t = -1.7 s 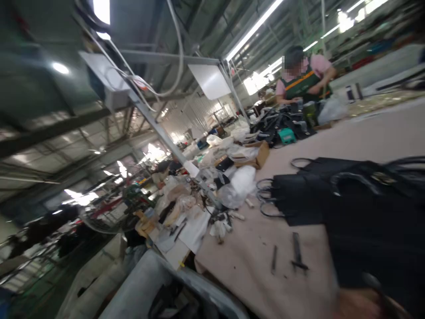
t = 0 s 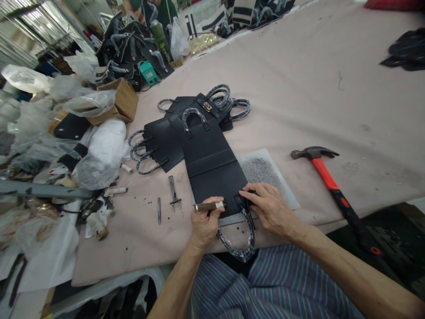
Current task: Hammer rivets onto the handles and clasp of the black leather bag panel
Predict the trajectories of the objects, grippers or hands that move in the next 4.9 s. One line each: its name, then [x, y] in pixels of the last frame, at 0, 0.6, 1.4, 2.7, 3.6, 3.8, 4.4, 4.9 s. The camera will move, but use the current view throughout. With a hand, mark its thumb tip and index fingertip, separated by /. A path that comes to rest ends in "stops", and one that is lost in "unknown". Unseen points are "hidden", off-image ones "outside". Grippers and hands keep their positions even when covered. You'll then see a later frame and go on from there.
red and black claw hammer: [334, 189] [334, 189] [334, 189] [334, 189] [333, 194] [340, 202] hidden [408, 203]
flat pronged metal punch: [209, 206] [206, 203] [206, 205] [223, 205] [216, 216] [216, 216] [218, 214] [219, 213]
left hand: [221, 206]/[220, 202] [216, 201]/[216, 199] [219, 204]/[219, 200] [223, 202]/[226, 200] [226, 205]/[229, 202] stops
right hand: [253, 204]/[239, 194] [253, 204]/[239, 194] [253, 205]/[239, 195] [253, 203]/[240, 195] [324, 196]/[332, 196] [322, 191]/[327, 196] unknown

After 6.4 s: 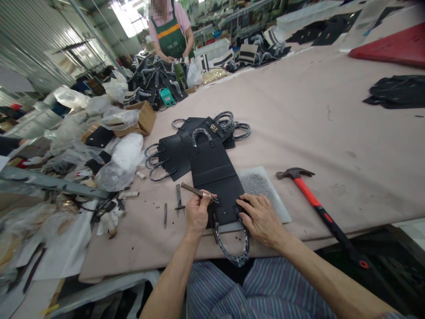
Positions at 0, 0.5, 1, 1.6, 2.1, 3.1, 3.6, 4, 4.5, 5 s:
red and black claw hammer: [317, 206] [317, 206] [317, 206] [317, 206] [317, 206] [317, 206] [317, 206] [314, 206] [290, 202] hidden
flat pronged metal punch: [199, 192] [151, 204] stops
thin round metal punch: [165, 215] [165, 215] [165, 217] [165, 220] [165, 215] [212, 203] [220, 208] stops
left hand: [208, 194]/[210, 197] [158, 210]/[158, 217] [174, 200]/[171, 204] [173, 199]/[172, 205] [167, 211]/[165, 214] [218, 203]/[214, 202] [222, 208]/[227, 209] [223, 210]/[227, 212] stops
right hand: [242, 212]/[236, 202] [241, 213]/[236, 203] [240, 212]/[236, 202] [241, 213]/[236, 203] [240, 212]/[236, 202] [241, 211]/[236, 201] [244, 210]/[240, 201] [305, 202]/[312, 202] [271, 210]/[281, 217] unknown

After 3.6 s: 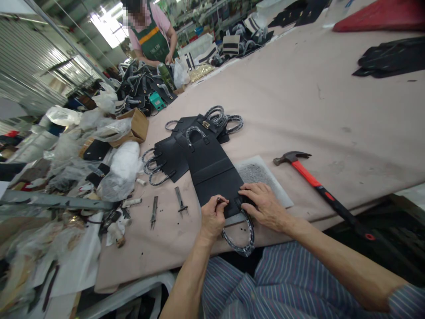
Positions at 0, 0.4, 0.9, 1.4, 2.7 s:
red and black claw hammer: [315, 184] [314, 187] [284, 186] hidden [317, 185]
thin round metal punch: [221, 203] [222, 204] [222, 201] [223, 203] [193, 189]
left hand: [222, 202]/[228, 203] [224, 205]/[228, 205] [224, 205]/[228, 206] [224, 205]/[229, 206] [201, 193]/[204, 192]
right hand: [245, 202]/[239, 193] [305, 185]/[312, 184] [266, 197]/[278, 202] unknown

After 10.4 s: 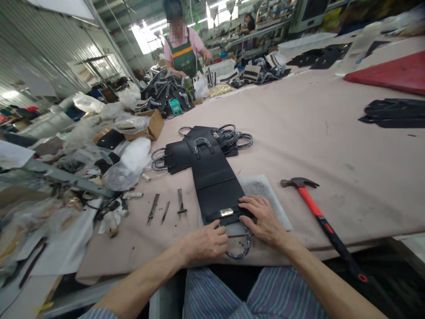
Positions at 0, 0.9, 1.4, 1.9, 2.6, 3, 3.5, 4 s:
T-shaped metal punch with white tape: [181, 203] [181, 203] [181, 200] [180, 209] [188, 220] [190, 221] stops
left hand: [225, 244]/[221, 244] [199, 229]/[206, 228] [186, 207]/[181, 206] [186, 207]/[186, 206] [198, 220]/[198, 217] [199, 221]/[199, 217] stops

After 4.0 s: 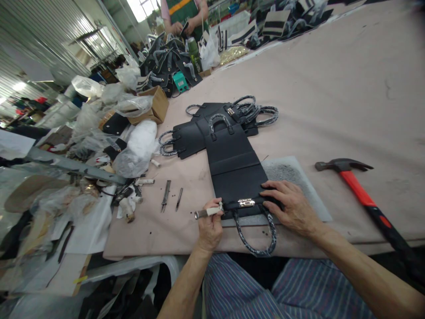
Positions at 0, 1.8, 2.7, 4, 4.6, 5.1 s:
red and black claw hammer: [367, 202] [368, 214] [282, 223] [367, 196] stops
T-shaped metal punch with white tape: [210, 212] [224, 203] [223, 202] [208, 201] [215, 195] [251, 197]
left hand: [219, 210]/[220, 207] [225, 210]/[230, 202] [224, 209]/[228, 205] [217, 203]/[221, 201] [230, 197]/[228, 194] [262, 200]/[262, 195]
right hand: [265, 200]/[260, 195] [356, 209]/[358, 213] [288, 234]/[304, 239] [276, 206]/[260, 189] [276, 205]/[267, 186] [278, 207]/[274, 191]

